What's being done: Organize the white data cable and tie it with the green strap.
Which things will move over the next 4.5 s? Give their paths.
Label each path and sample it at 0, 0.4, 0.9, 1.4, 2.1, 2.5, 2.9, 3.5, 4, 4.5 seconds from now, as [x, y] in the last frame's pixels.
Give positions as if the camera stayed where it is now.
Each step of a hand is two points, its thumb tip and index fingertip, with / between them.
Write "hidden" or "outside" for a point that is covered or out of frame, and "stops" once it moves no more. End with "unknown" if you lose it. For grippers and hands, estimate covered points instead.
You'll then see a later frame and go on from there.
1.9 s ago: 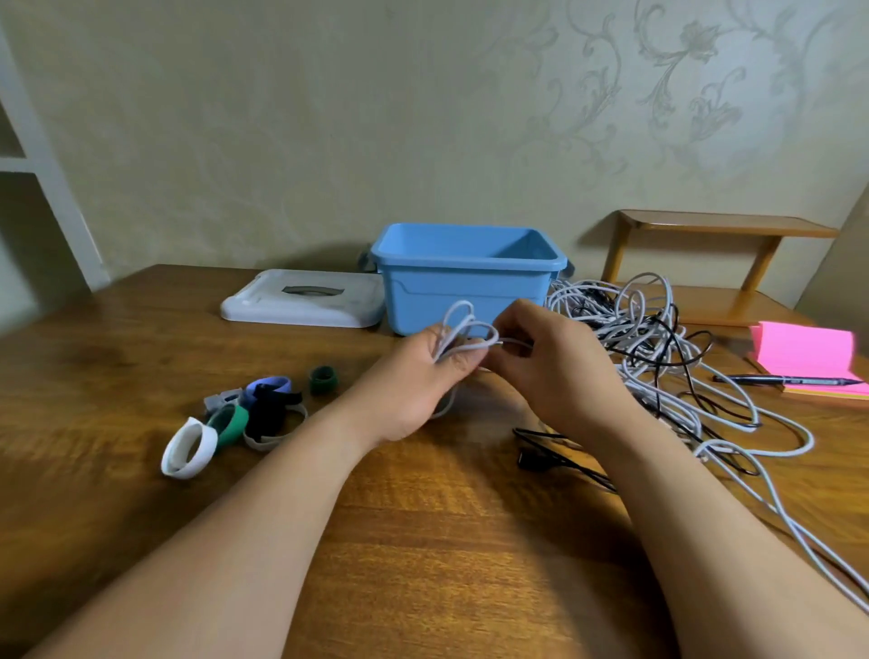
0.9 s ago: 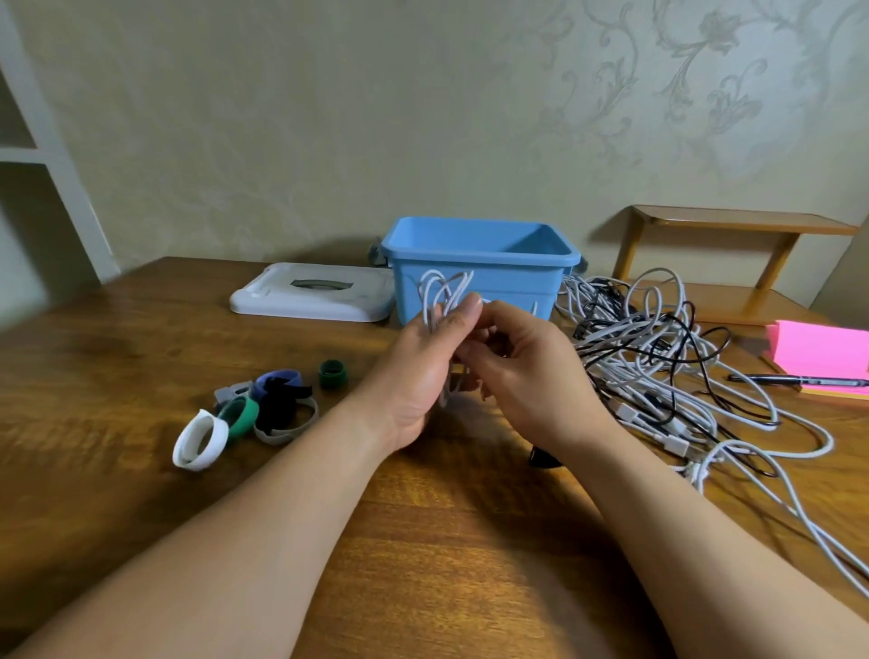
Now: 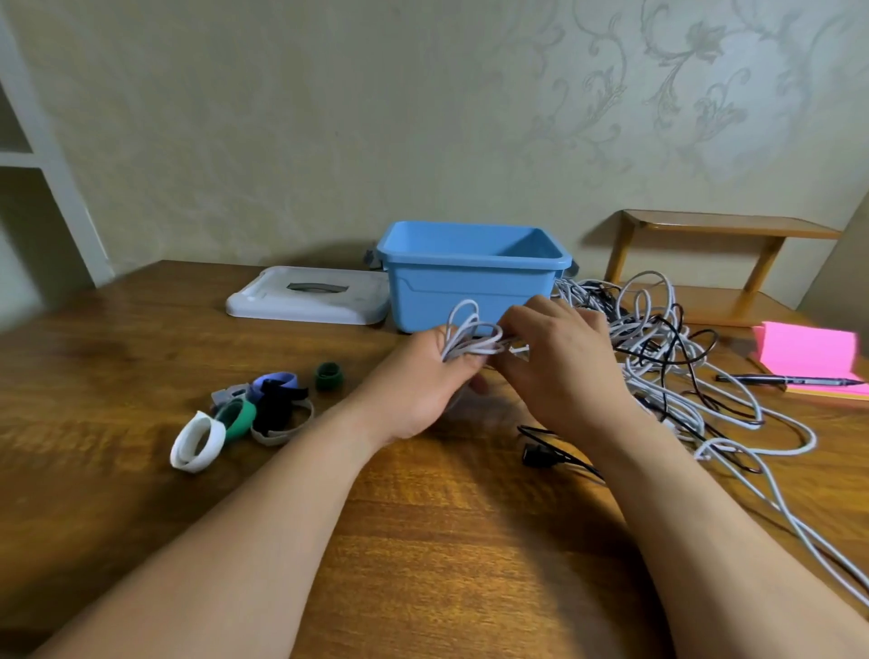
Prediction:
white data cable: [466, 342] [433, 322] [399, 314] [429, 326] [364, 292] [471, 333] [409, 314] [439, 354] [453, 336] [467, 340]
left hand: [484, 344]/[493, 354] [467, 324]/[463, 352] [426, 295]/[423, 336] [476, 306]/[487, 326] [384, 272]/[402, 305] [492, 340]/[500, 354] [442, 311]/[431, 340] [484, 329]/[472, 343] [483, 330]/[496, 330] [499, 348]/[507, 333]
right hand: [483, 349]/[500, 343] [522, 349]/[506, 325] [506, 309]/[512, 327] [456, 340]/[457, 341] [468, 388]/[493, 401] [499, 322]/[514, 342] [526, 288]/[515, 326] [556, 311]/[535, 330] [542, 301]/[524, 334] [497, 303]/[476, 324]

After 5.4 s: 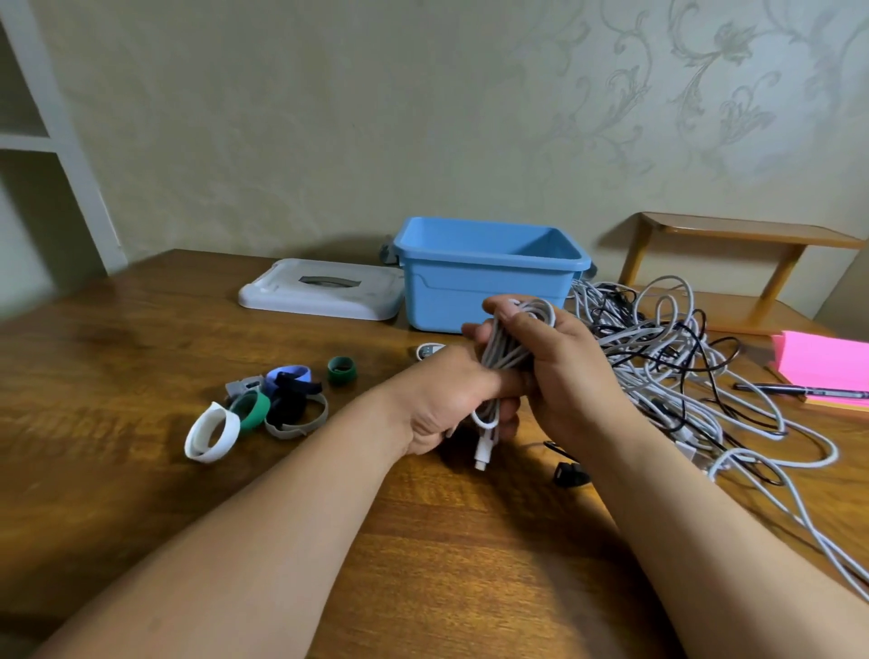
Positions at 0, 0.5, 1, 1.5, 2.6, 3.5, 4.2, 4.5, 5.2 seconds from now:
white data cable: [500, 356] [524, 363] [487, 359] [380, 272] [441, 318] [435, 310] [440, 314] [458, 313] [484, 332]
green strap: [341, 370] [341, 370] [341, 370] [341, 370] [488, 338] [486, 341] [477, 345] [455, 324] [463, 326]
left hand: [531, 385]/[529, 386] [550, 373]/[541, 389] [504, 367]/[509, 383] [391, 267]/[418, 308] [469, 323]/[465, 339] [466, 314]/[467, 333] [469, 321]/[461, 342] [479, 333]/[476, 353] [479, 324]/[499, 356]
right hand: [503, 306]/[489, 309] [540, 283]/[535, 320] [480, 275]/[486, 325] [417, 261]/[396, 296] [500, 334]/[495, 344] [494, 322]/[476, 341] [489, 351]/[489, 369] [474, 336]/[465, 361] [481, 336]/[488, 368]

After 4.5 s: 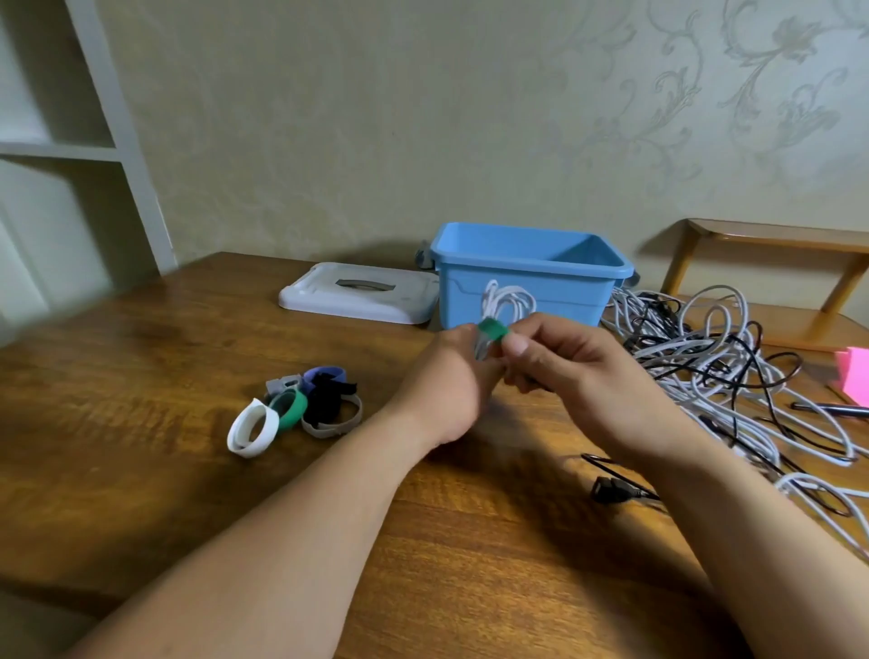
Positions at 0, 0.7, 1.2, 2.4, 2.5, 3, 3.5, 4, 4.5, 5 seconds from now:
white data cable: [494, 319] [521, 340] [502, 319] [500, 335] [505, 337] [525, 327] [524, 320] [523, 316] [528, 319] [546, 321]
green strap: [492, 330] [499, 332] [504, 333] [498, 332] [503, 331] [520, 329] [518, 325] [519, 316] [530, 315] [538, 321]
left hand: [515, 340]/[511, 360] [515, 331]/[536, 363] [480, 305]/[507, 325] [505, 309]/[534, 345] [498, 296]/[522, 337] [524, 342]/[518, 315] [511, 325]/[512, 341] [508, 312]/[522, 324] [516, 309]/[539, 346] [554, 359]/[537, 340]
right hand: [511, 342]/[501, 367] [517, 343]/[524, 375] [523, 339]/[520, 359] [519, 341]/[505, 352] [520, 337]/[511, 352] [532, 332]/[531, 356] [536, 327]/[529, 348] [536, 326]/[525, 343] [540, 324]/[523, 340] [546, 317]/[532, 334]

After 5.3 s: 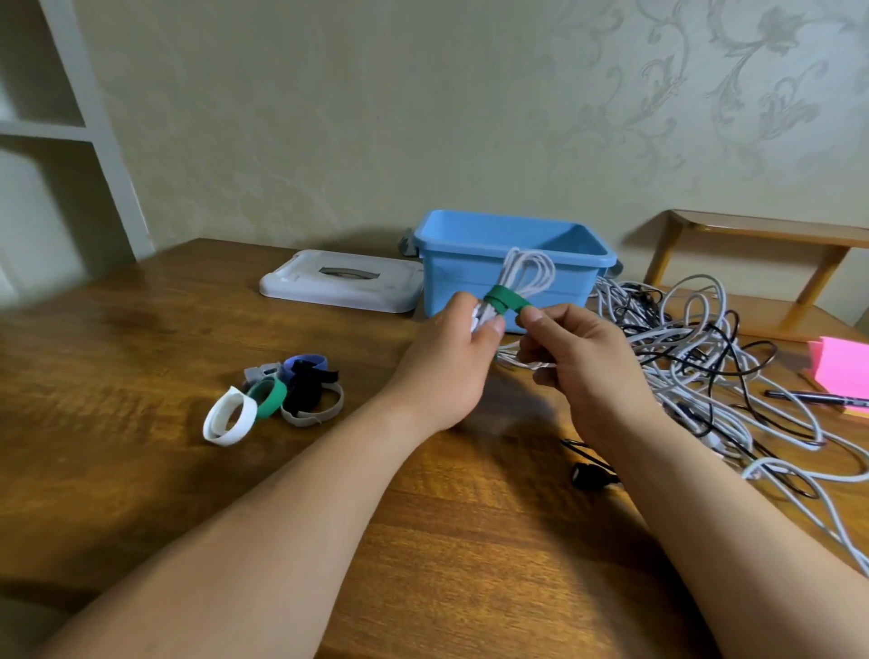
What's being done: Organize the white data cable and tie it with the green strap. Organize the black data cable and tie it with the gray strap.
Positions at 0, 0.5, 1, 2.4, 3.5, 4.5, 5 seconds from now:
white data cable: [504, 299] [512, 297] [516, 295] [480, 354] [535, 354] stops
green strap: [505, 299] [505, 298] [508, 293] [488, 356] stops
black data cable: [591, 470] [591, 470] [591, 470] hidden [642, 446] [528, 309] [569, 337]
left hand: [500, 315]/[491, 331] [491, 304]/[495, 329] [490, 298]/[498, 334] [468, 344]/[474, 328] [626, 462]/[604, 429] [515, 328]/[514, 333] [512, 293]/[515, 296]
right hand: [527, 311]/[519, 328] [511, 317]/[516, 342] [518, 312]/[496, 323] [506, 358]/[490, 340] [632, 316]/[621, 334] [557, 279]/[560, 301] [572, 295]/[549, 312]

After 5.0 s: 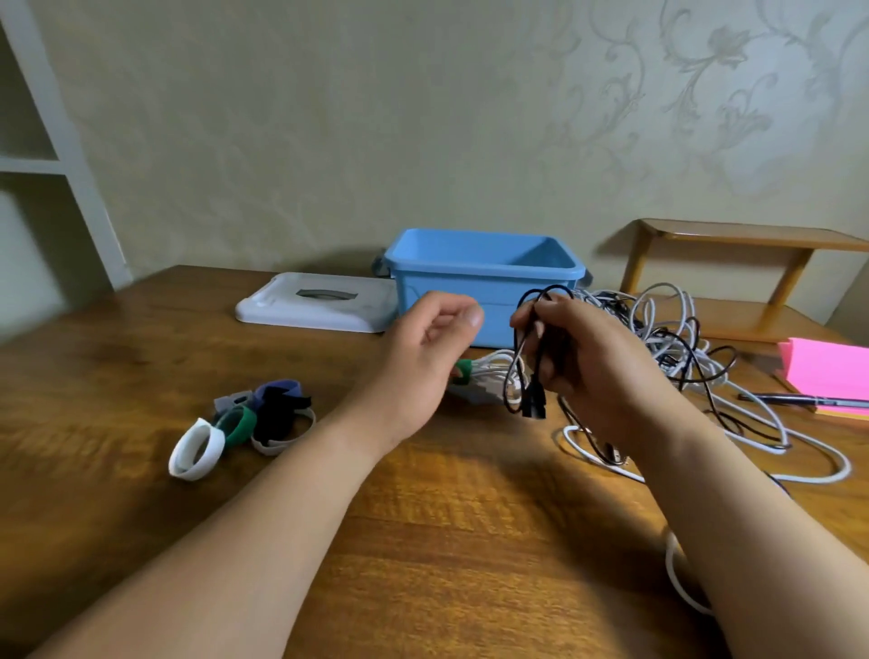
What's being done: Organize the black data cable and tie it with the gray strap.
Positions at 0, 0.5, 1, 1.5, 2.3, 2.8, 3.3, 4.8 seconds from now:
black data cable: [532, 353] [505, 365] [484, 347] [435, 340] [442, 325] [409, 334] [493, 350] [376, 310]
left hand: [476, 312]/[482, 313] [485, 348]/[499, 348] [457, 323]/[460, 336] [428, 297]/[438, 305] [461, 302]/[455, 340] [401, 286]/[414, 303] [514, 351]/[507, 355] [390, 289]/[406, 302]
right hand: [538, 310]/[514, 328] [518, 328]/[489, 349] [519, 334]/[505, 326] [503, 382]/[499, 381] [503, 336]/[503, 345] [500, 358]/[512, 350] [527, 339]/[527, 348] [520, 361]/[538, 365]

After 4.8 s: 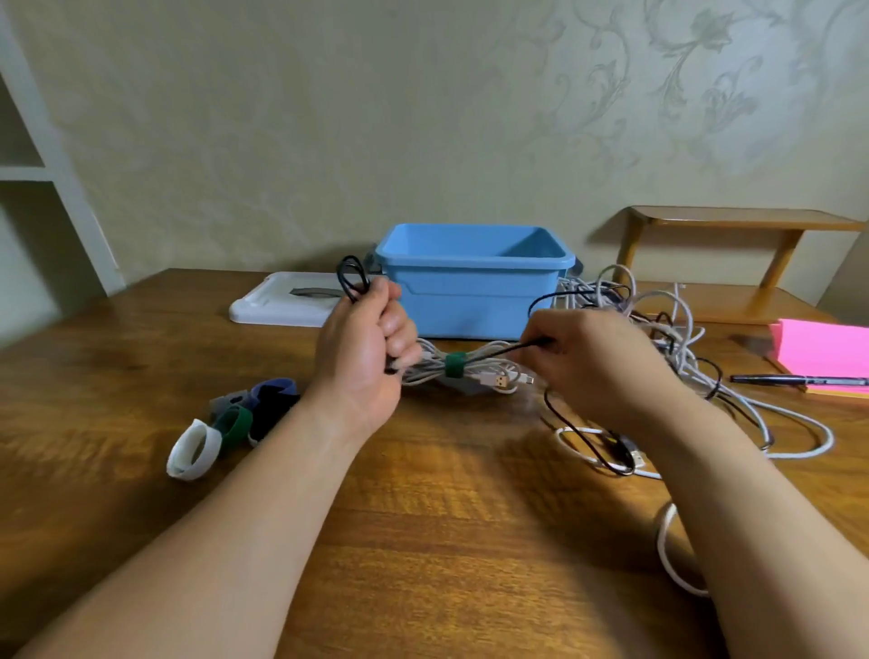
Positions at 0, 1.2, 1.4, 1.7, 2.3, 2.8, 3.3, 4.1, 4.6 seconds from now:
black data cable: [367, 306] [430, 328] [420, 314] [433, 326] [409, 322] [443, 325] [450, 329] [449, 330] [371, 299]
left hand: [380, 285]/[397, 297] [468, 310]/[452, 351] [440, 292]/[439, 339] [472, 302]/[468, 330] [407, 286]/[426, 308] [468, 319]/[474, 334] [476, 319]/[471, 350] [482, 312]/[497, 317] [385, 267]/[400, 293]
right hand: [512, 352]/[530, 355] [505, 321]/[506, 332] [495, 335]/[500, 344] [488, 329]/[500, 319] [488, 352]/[487, 340] [532, 331]/[525, 333] [521, 300]/[520, 301] [479, 339]/[488, 342] [498, 350]/[507, 350]

